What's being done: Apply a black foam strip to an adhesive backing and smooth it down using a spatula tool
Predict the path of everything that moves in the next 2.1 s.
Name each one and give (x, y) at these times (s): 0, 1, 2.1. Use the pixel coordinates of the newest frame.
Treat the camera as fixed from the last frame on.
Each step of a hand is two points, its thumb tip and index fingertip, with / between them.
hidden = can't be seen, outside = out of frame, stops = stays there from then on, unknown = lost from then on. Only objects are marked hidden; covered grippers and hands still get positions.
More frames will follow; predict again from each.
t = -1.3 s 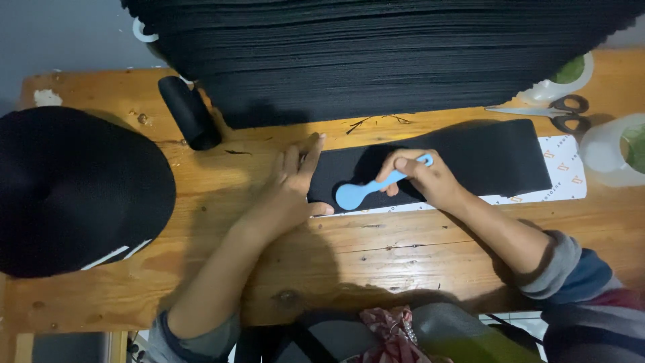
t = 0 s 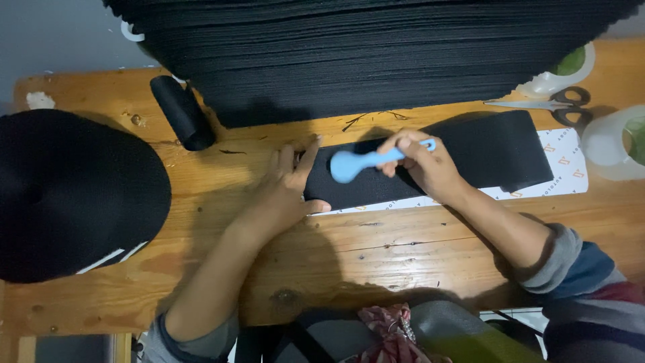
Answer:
light blue plastic spatula: (377, 158) (365, 155) (367, 169)
left hand: (327, 212)/(318, 139) (326, 209)/(318, 139) (305, 168)/(301, 137)
right hand: (396, 142)/(379, 152) (383, 150)/(368, 150) (383, 154)/(369, 169)

